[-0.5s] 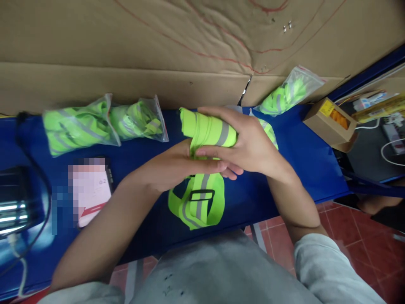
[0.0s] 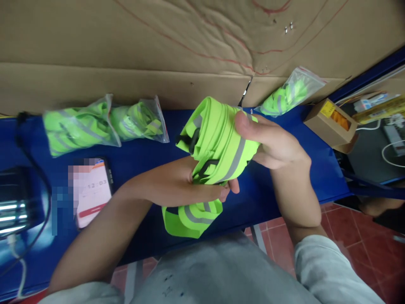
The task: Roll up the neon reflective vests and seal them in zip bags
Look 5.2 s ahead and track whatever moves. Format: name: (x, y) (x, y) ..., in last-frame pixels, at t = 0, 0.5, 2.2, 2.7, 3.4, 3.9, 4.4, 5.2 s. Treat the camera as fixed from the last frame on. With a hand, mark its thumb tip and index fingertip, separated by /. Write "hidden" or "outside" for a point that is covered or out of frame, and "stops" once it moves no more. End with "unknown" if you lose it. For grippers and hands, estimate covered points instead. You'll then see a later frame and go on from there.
neon reflective vest: (212, 152) (201, 157) (234, 129) (233, 127) (216, 137) (202, 139) (208, 130) (199, 156)
left hand: (231, 197)/(235, 192) (227, 186)/(229, 188) (221, 165)/(175, 80) (236, 170)/(237, 156) (219, 176)/(219, 173) (219, 165)/(215, 160) (219, 155)/(204, 154) (194, 164)/(194, 150)

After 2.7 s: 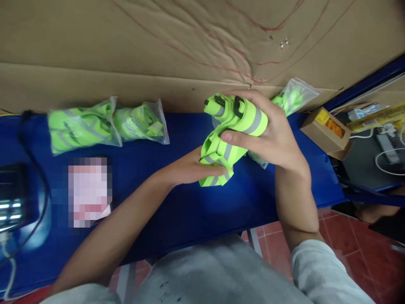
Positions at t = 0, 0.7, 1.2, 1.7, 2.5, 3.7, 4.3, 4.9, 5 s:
neon reflective vest: (231, 131) (215, 140) (202, 141) (208, 133) (198, 158) (237, 184) (224, 197) (212, 194) (213, 206)
clear zip bag: (228, 132) (228, 132) (228, 132) (228, 132) (228, 132) (228, 132) (224, 148) (218, 155) (212, 161)
left hand: (234, 172)/(235, 159) (217, 177)/(217, 175) (217, 166)/(214, 162) (217, 157)/(203, 156) (193, 165)/(194, 152) (215, 154)/(217, 149) (215, 171)/(212, 175) (204, 170)/(212, 146) (201, 172)/(208, 147)
right hand: (216, 135)/(220, 99) (214, 116)/(203, 134) (197, 138)/(191, 121) (192, 142)/(201, 121) (199, 169)/(200, 150) (238, 189)/(240, 173) (229, 208)/(221, 181) (222, 203)/(216, 185) (223, 209)/(214, 193)

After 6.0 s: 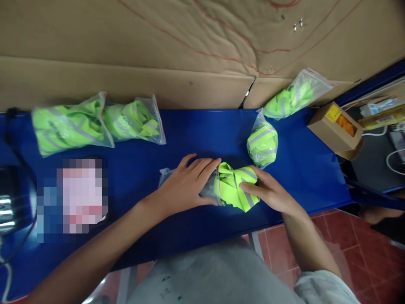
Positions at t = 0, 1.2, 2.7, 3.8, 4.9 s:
neon reflective vest: (235, 186) (203, 174) (172, 230) (180, 208) (178, 221)
clear zip bag: (193, 182) (156, 179) (170, 232) (180, 204) (177, 216)
left hand: (220, 205)/(222, 161) (206, 180)/(212, 161) (174, 201)/(165, 204) (163, 181)/(181, 177) (160, 181)/(178, 183)
right hand: (240, 186)/(240, 181) (204, 181)/(211, 172) (190, 201)/(192, 193) (201, 178)/(208, 178) (202, 186)/(209, 187)

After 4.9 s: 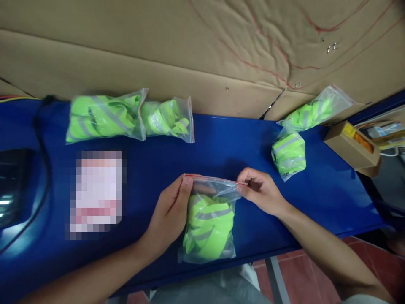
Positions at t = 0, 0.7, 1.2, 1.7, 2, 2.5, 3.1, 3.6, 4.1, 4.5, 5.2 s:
neon reflective vest: (209, 226) (214, 237) (213, 241) (219, 248) (220, 246) (221, 250) (222, 254) (224, 244) (226, 162) (224, 136) (211, 129)
clear zip bag: (209, 219) (214, 229) (212, 233) (218, 241) (219, 239) (220, 243) (221, 248) (223, 238) (229, 160) (228, 136) (214, 129)
left hand: (194, 176)/(206, 183) (212, 192)/(215, 193) (213, 192)/(218, 194) (220, 200)/(225, 201) (218, 194)/(221, 199) (220, 202)/(223, 204) (220, 208)/(222, 213) (214, 198)/(224, 202) (208, 197)/(209, 175) (219, 233)/(235, 228) (222, 235)/(232, 233)
right hand: (235, 187)/(240, 190) (232, 194)/(233, 195) (232, 199)/(236, 199) (230, 203)/(233, 204) (229, 204)/(232, 204) (228, 209)/(231, 209) (225, 217)/(226, 214) (229, 201)/(230, 203) (259, 155)/(255, 160) (248, 141)/(249, 146) (279, 164)/(301, 142)

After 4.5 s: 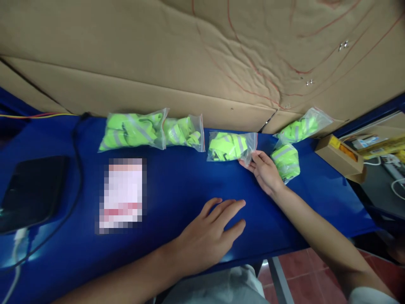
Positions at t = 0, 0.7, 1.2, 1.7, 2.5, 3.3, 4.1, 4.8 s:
neon reflective vest: (229, 146) (219, 140) stops
clear zip bag: (232, 146) (222, 140) stops
bagged neon vest: (287, 161) (284, 160) (257, 138) stops
bagged neon vest: (302, 127) (302, 127) (302, 127) (297, 131) (293, 136) (286, 144) stops
neon reflective vest: (132, 131) (132, 131) (132, 131) (132, 131) (132, 131) hidden (229, 174) (222, 174)
clear zip bag: (135, 131) (135, 131) (135, 131) (135, 131) (135, 131) hidden (237, 180) (229, 178)
left hand: (229, 229)/(242, 224) (231, 231)/(240, 230) (230, 224)/(237, 223) (231, 225)/(237, 225) (231, 215)/(234, 211) unknown
right hand: (250, 150)/(250, 155) (276, 170)/(293, 151) (278, 148)/(277, 132) (306, 128)/(314, 128) unknown

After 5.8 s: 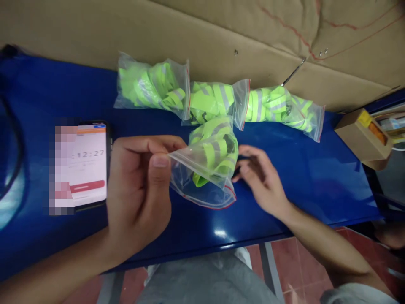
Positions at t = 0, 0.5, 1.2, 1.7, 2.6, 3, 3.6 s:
neon reflective vest: (214, 150) (224, 167) (243, 137) (244, 141) stops
clear zip bag: (208, 165) (210, 185) (290, 113) (297, 146) (301, 165) stops
bagged neon vest: (154, 86) (154, 86) (154, 86) (154, 86) (143, 84) (180, 149) (175, 147)
left hand: (169, 154)/(172, 156) (179, 145)/(178, 159) (169, 133)/(166, 137) (165, 119)/(166, 121) (175, 119)/(173, 119) (186, 197)/(179, 201) (196, 192)/(193, 189)
right hand: (240, 172)/(237, 155) (244, 159)/(236, 149) unknown

